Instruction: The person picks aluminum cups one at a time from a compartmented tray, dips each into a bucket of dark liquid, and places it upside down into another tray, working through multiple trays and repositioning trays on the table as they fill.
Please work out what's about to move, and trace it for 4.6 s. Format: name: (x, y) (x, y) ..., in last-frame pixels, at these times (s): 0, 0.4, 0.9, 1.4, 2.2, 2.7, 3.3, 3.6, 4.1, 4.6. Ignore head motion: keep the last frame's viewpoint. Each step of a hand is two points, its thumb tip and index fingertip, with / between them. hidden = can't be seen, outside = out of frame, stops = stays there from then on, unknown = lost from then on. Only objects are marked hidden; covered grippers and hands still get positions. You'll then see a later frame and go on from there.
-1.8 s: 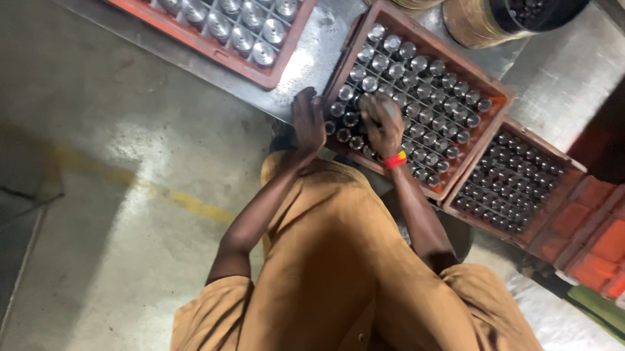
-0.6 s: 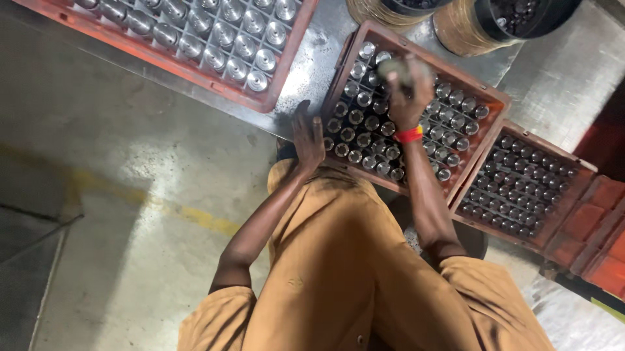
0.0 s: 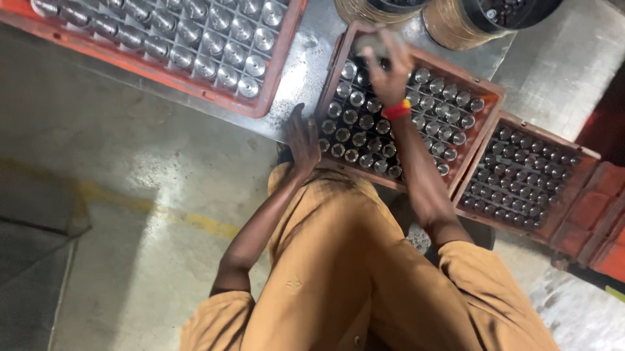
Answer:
pale cylindrical tapping tool: (371, 46) (409, 50) (414, 59) (401, 78) (379, 141) (386, 154) (342, 121) (344, 104) (332, 83) (349, 115)
left hand: (311, 118)/(300, 105) (311, 119)/(301, 105) (310, 119)/(300, 105) (310, 120)/(301, 105) (308, 119)/(300, 106) (324, 127)/(310, 108) (349, 134)/(347, 107) (350, 110)/(354, 89) (342, 97)/(330, 70) (354, 126)/(353, 101)
right hand: (372, 48)/(383, 34) (400, 51)/(417, 35) (407, 60)/(426, 42) (400, 78)/(411, 70) (377, 142)/(388, 133) (383, 152)/(408, 140) (453, 146)/(469, 137) (442, 153)/(456, 143) stops

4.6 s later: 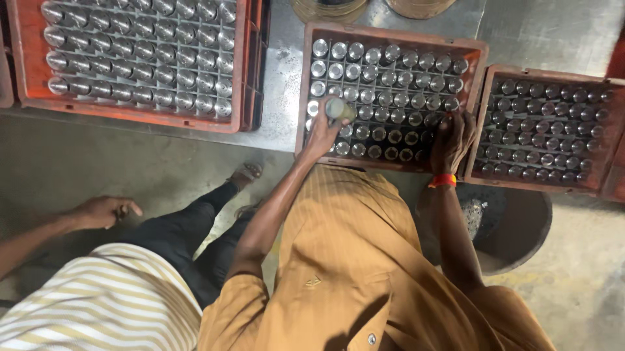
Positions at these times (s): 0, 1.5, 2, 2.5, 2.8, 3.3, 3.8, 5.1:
pale cylindrical tapping tool: (339, 110) (381, 121) outside outside outside stops
brownish-red tray of metal cups: (388, 99) (388, 99) (388, 99) (388, 99) (383, 103) (375, 110) (361, 138) (575, 129)
left hand: (346, 119)/(339, 95) (390, 130)/(379, 104) outside outside (375, 44)/(364, 29) (301, 105)/(289, 103) (288, 133)/(285, 130) (482, 112)/(450, 102)
right hand: (444, 122)/(453, 112) (442, 125)/(454, 112) (451, 105)/(454, 114) (447, 108)/(455, 106) (446, 113)/(454, 112) (444, 113)/(442, 118) (431, 131)/(430, 137) outside

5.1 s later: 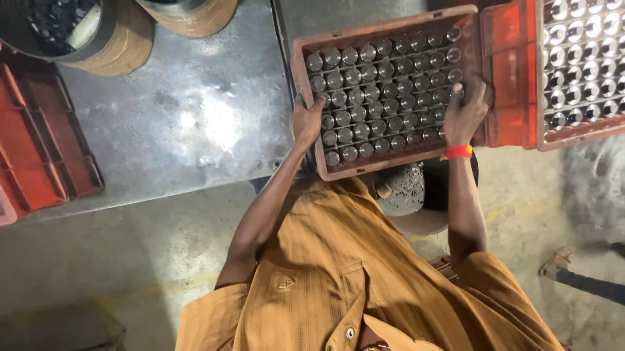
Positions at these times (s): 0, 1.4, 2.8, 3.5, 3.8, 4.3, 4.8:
brownish-red tray of metal cups: (389, 95) (404, 98) stops
bright red tray of metal cups: outside outside outside (57, 157) (95, 173) (191, 138) (191, 129)
left hand: (322, 99)/(299, 96) (197, 182)/(210, 178) (26, 209)/(28, 216) outside (29, 207)/(26, 205) (135, 155)/(130, 153) (126, 134)/(125, 142)
right hand: (459, 86)/(472, 75) (362, 127)/(371, 108) (94, 150)/(103, 142) (197, 154)/(194, 146) (213, 133)/(216, 130) (284, 110)/(291, 129) (274, 97)/(283, 120)

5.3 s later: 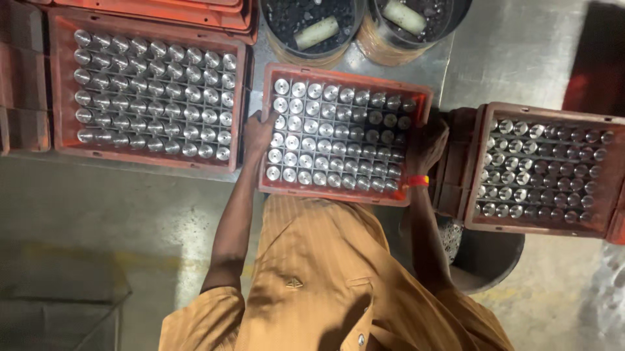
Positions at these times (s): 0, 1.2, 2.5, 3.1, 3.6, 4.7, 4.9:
handful of small black plugs: hidden hidden (344, 54) (297, 164) (263, 174) (268, 172) (271, 173)
left hand: (279, 109)/(261, 111) (285, 116)/(278, 125) (276, 115)/(269, 114) (299, 154)/(306, 153) (252, 164)/(264, 159) (259, 158)/(266, 157) (267, 156)/(274, 153)
right hand: (420, 117)/(435, 115) outside (351, 21)/(337, 40) (284, 160)/(283, 156) (297, 170)/(296, 162) (296, 150)/(295, 147) (296, 147)/(296, 136)

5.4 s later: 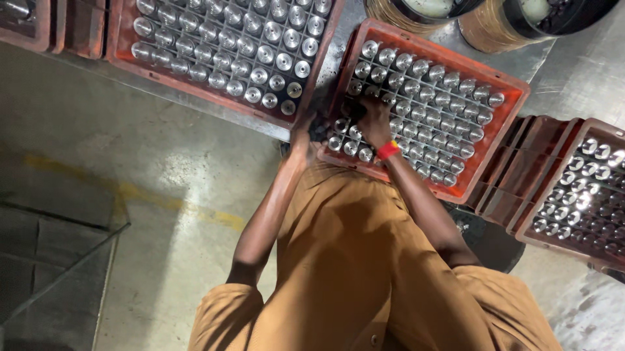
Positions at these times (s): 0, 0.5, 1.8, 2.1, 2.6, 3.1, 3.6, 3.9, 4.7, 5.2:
handful of small black plugs: (317, 129) (336, 121) (330, 138) (343, 129) (346, 134) (327, 111) (326, 107) (333, 104) (337, 109) (333, 113)
left hand: (313, 112)/(319, 108) (343, 105)/(343, 111) (341, 116)/(348, 119) (341, 113)/(350, 116) (342, 115)/(350, 118) (325, 91)/(332, 98) (325, 85)/(332, 93) (328, 83)/(339, 88) (342, 88)/(352, 90) (334, 93)/(342, 94)
right hand: (362, 111)/(360, 94) (348, 113)/(348, 102) (342, 131)/(341, 122) (373, 127)/(372, 118) (368, 132)/(367, 121) (350, 104)/(352, 94) (354, 96)/(355, 85) (355, 93)/(358, 81) (354, 96)/(359, 85) (359, 95)/(362, 83)

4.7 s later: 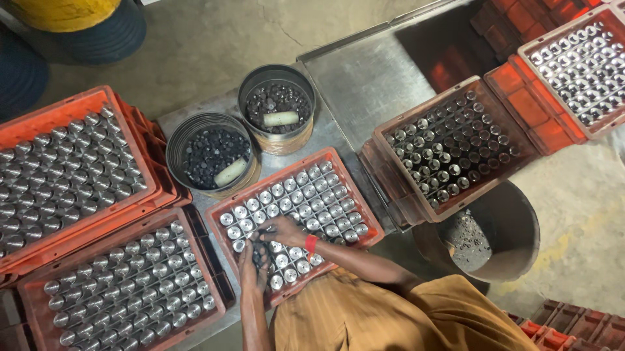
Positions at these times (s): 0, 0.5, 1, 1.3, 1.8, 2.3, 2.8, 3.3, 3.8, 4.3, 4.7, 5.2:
handful of small black plugs: (259, 255) (257, 261) (247, 269) (250, 267) (248, 266) (254, 265) (263, 277) (270, 273) (266, 274) (271, 267) (268, 272) (274, 262)
left hand: (247, 242)/(257, 235) (245, 250)/(251, 245) (234, 259)/(241, 252) (240, 254)/(242, 245) (235, 258)/(239, 252) (243, 255)/(242, 242) (248, 268)/(255, 261) (271, 262)/(275, 261) (255, 265)/(263, 264) (271, 258)/(270, 256) (257, 262)/(261, 258) (266, 253)/(269, 252)
right hand: (258, 239)/(256, 229) (261, 235)/(255, 227) (244, 225)/(233, 223) (241, 233)/(235, 220) (236, 215)/(231, 210) (252, 229)/(248, 225) (296, 269)/(288, 263) (291, 264)/(284, 252) (296, 251)/(287, 246) (287, 260)/(278, 250) (284, 242)/(271, 239) (280, 256)/(275, 245)

